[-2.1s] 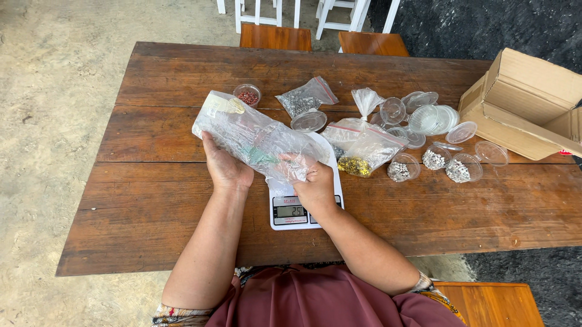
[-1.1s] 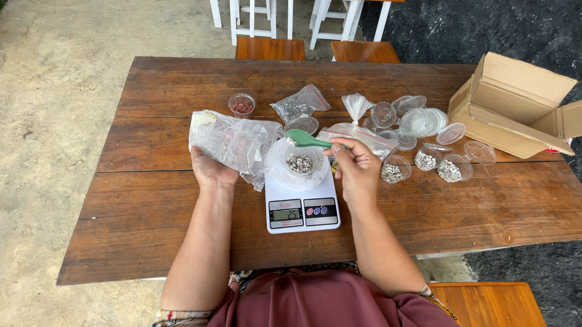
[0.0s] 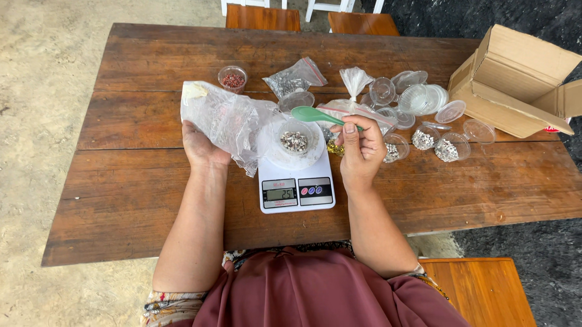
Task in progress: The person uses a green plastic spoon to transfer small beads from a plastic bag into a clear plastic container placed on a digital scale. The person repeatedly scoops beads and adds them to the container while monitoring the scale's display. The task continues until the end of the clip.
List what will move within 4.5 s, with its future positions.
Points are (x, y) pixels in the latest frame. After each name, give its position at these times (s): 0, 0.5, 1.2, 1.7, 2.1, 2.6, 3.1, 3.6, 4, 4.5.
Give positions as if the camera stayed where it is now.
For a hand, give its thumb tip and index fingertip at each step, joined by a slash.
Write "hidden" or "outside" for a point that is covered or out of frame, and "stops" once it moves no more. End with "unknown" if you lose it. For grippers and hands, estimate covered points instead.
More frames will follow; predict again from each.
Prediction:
crinkled clear plastic bag with cream label: (227, 120) (229, 122) (246, 119) (248, 122) (248, 122) (245, 121) (246, 122) (241, 120) stops
green plastic spoon: (318, 116) (284, 142) (249, 131) (252, 140) (254, 147) (259, 144) (266, 142) (278, 131) (280, 140) (266, 142)
left hand: (189, 114)/(209, 98) (194, 112)/(215, 97) (200, 107)/(226, 93) (204, 111)/(228, 99) (200, 115)/(224, 101) (199, 115)/(224, 100) (200, 116)/(225, 102) (198, 114)/(218, 100) stops
right hand: (350, 122)/(344, 119) (311, 157)/(305, 153) (271, 154)/(279, 161) (281, 154)/(292, 177) (274, 153)/(285, 171) (283, 160)/(296, 174) (285, 154)/(282, 147) (301, 144)/(297, 134) (297, 147)/(289, 142) (289, 153)/(281, 152)

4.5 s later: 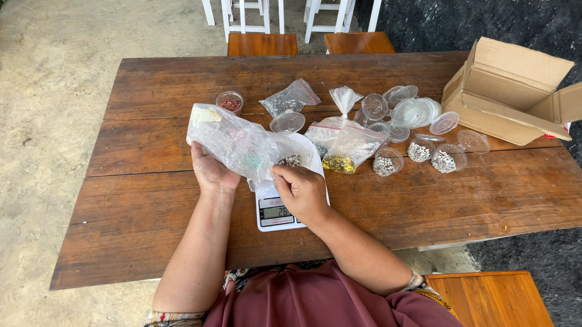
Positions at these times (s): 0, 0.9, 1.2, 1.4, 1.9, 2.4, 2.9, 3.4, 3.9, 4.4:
crinkled clear plastic bag with cream label: (236, 142) (237, 141) (241, 140) (241, 140) (236, 143) (231, 143) (228, 142) (225, 141) (215, 140) (219, 141)
green plastic spoon: (256, 163) (253, 162) (259, 163) (262, 160) (265, 160) (268, 160) (272, 159) (279, 153) (301, 142) (293, 140)
left hand: (197, 138)/(216, 121) (195, 138)/(216, 123) (195, 139)/(219, 125) (193, 141)/(216, 126) (188, 140)/(210, 125) (188, 141)/(207, 126) (186, 143)/(206, 127) (188, 142)/(205, 126) (178, 145)/(192, 128) (184, 141)/(198, 125)
right hand: (279, 172)/(271, 172) (273, 174)/(273, 177) (281, 174)/(277, 175) (287, 172)/(284, 173) (286, 162)/(280, 156) (288, 162)/(282, 157) (290, 162)/(283, 156) (299, 153)/(293, 148) (322, 144)/(316, 139) (322, 151)/(313, 148)

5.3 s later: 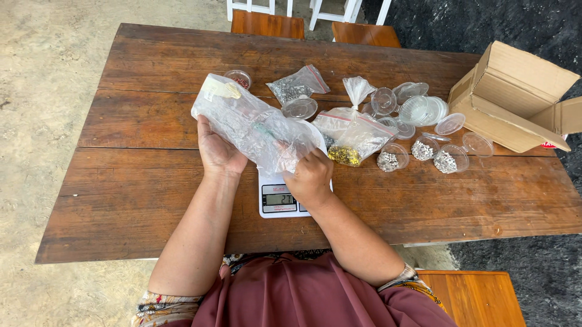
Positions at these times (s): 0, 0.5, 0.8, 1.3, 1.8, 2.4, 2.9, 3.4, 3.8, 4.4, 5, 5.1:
crinkled clear plastic bag with cream label: (247, 123) (245, 120) (248, 121) (245, 123) (238, 120) (214, 119) (220, 121) (222, 120) (225, 123) (229, 123) (233, 120) (233, 120)
green plastic spoon: (268, 134) (257, 139) (257, 147) (264, 141) (277, 140) (314, 127) (311, 126) (307, 129) (257, 143) (257, 142) (259, 134) (257, 132)
left hand: (202, 112)/(226, 98) (199, 111)/(225, 97) (200, 113)/(226, 100) (200, 114)/(224, 100) (191, 112)/(212, 98) (172, 118)/(189, 100) (178, 116)/(196, 99) (184, 115)/(200, 98) (189, 114)/(208, 98) (189, 112)/(210, 97) (188, 110)/(211, 93) (185, 115)/(209, 98)
right hand: (289, 158)/(290, 162) (287, 157)/(295, 168) (269, 154)/(270, 154) (294, 150)/(289, 150) (299, 145)/(298, 136) (339, 133)/(337, 126) (336, 138)/(329, 134) (331, 145)/(330, 136) (278, 156)/(270, 149) (274, 157)/(268, 158) (278, 152)/(271, 146) (271, 150)/(266, 149)

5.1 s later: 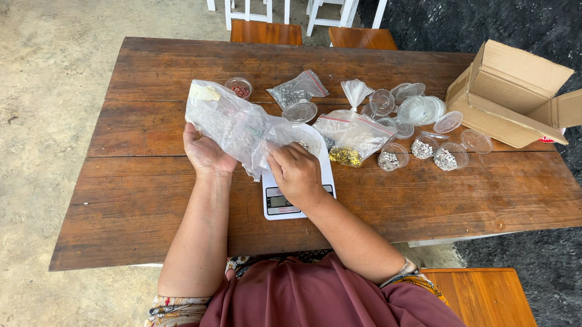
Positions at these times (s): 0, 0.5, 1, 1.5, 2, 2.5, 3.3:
crinkled clear plastic bag with cream label: (234, 124) (235, 125) (233, 129) (234, 128) (236, 127) (236, 129) (246, 128)
green plastic spoon: (257, 134) (254, 135) (248, 147) (256, 143) (262, 145) (259, 151) (259, 149)
left hand: (188, 121)/(211, 104) (206, 111)/(226, 100) (208, 113)/(230, 101) (208, 114)/(231, 102) (205, 116)/(227, 104) stops
right hand: (271, 152)/(267, 151) (271, 149)/(263, 153) (269, 160)/(274, 174) (277, 151)/(273, 155) (283, 162)/(281, 171) (274, 160)/(275, 168) (279, 152)/(278, 159)

